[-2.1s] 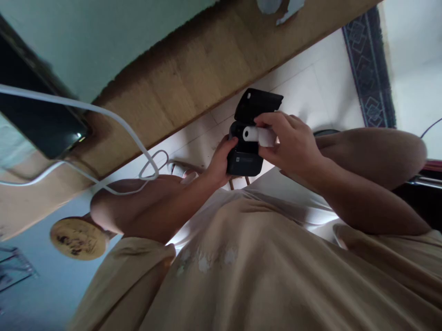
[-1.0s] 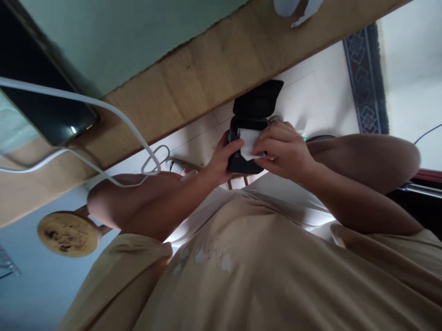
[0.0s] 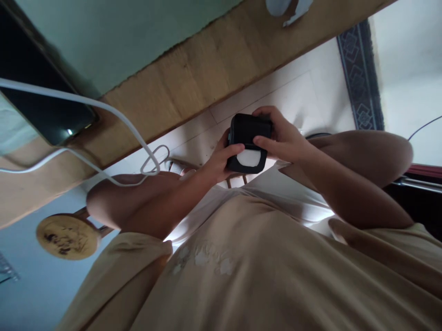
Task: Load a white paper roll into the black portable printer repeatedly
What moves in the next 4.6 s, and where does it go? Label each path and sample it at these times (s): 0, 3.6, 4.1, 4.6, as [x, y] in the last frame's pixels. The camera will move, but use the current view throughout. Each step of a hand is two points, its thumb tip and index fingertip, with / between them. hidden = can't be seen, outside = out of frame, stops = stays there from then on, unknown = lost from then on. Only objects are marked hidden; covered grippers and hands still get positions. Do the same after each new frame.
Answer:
black portable printer: [249, 143] [243, 163] stops
white paper roll: [249, 157] [190, 68] stops
white paper roll: [278, 6] hidden hidden [330, 127]
left hand: [247, 143]/[242, 132] [226, 151]/[233, 154] stops

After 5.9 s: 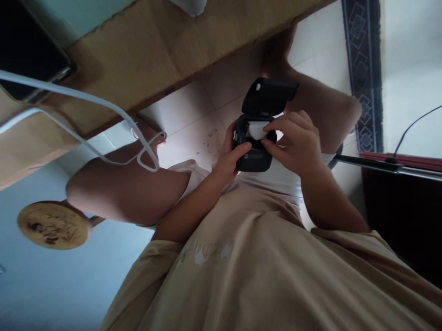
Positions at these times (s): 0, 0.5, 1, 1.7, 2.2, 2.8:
white paper roll: [258, 130] [258, 133] [259, 145] [247, 162] [256, 159] [261, 144]
left hand: [252, 140]/[244, 122] [248, 136]/[245, 122] [258, 150]/[245, 120] [229, 133]/[238, 131] [235, 127]/[245, 133] [246, 131]/[249, 136]
right hand: [263, 139]/[262, 133] [269, 133]/[261, 131] [302, 113]/[304, 90] [247, 150]/[252, 117] [265, 154]/[269, 123] [300, 123]/[298, 124]

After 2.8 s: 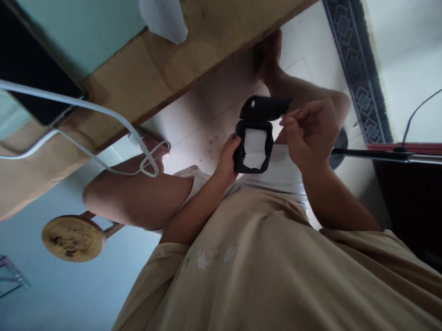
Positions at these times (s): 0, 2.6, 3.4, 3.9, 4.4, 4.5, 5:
white paper roll: [164, 17] hidden [251, 141] [254, 160] [252, 161] [251, 160] [248, 158]
white paper roll: [255, 144] outside outside hidden hidden hidden hidden
left hand: [239, 134]/[243, 138] [234, 134]/[237, 141] [250, 147]/[239, 131] [249, 146]/[240, 131] [226, 130]/[237, 135] [224, 129]/[236, 135] [222, 129]/[236, 136]

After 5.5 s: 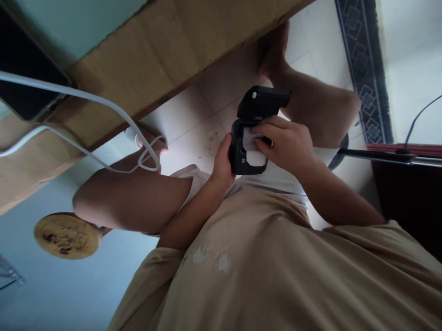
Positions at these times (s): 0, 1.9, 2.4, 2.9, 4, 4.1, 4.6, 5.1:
white paper roll: [253, 141] hidden outside stops
white paper roll: hidden hidden hidden [315, 107] [259, 143] [258, 145] [253, 167] [257, 165]
left hand: [228, 131]/[242, 134] [223, 131]/[235, 138] [221, 130]/[237, 137] [222, 130]/[236, 135] [257, 152]/[244, 132] [256, 154]/[243, 132] [244, 149]/[239, 136] [246, 144]/[246, 138]

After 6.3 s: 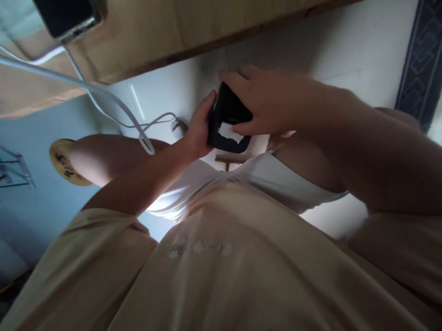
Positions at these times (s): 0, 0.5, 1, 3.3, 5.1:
black portable printer: [230, 121] [238, 102] [235, 111] [231, 109] [238, 111]
white paper roll: outside outside outside hidden [237, 108]
white paper roll: [231, 132] [242, 102] [240, 102] outside hidden
left hand: [209, 88]/[235, 100] [225, 75]/[240, 90] [222, 84]/[235, 92] [220, 80]/[234, 95] [231, 112]/[233, 101]
right hand: [231, 133]/[220, 90] [242, 85]/[240, 75] [253, 83]/[255, 83] unknown

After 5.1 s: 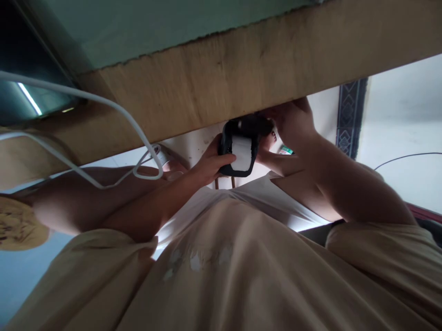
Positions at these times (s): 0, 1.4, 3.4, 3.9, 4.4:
white paper roll: [241, 150] [238, 142] [283, 9] stops
left hand: [237, 156]/[232, 139] [226, 129]/[229, 134] [224, 132]/[227, 139] [226, 132]/[229, 138] [234, 139]/[232, 142]
right hand: [257, 108]/[251, 113] [254, 128]/[247, 121] unknown

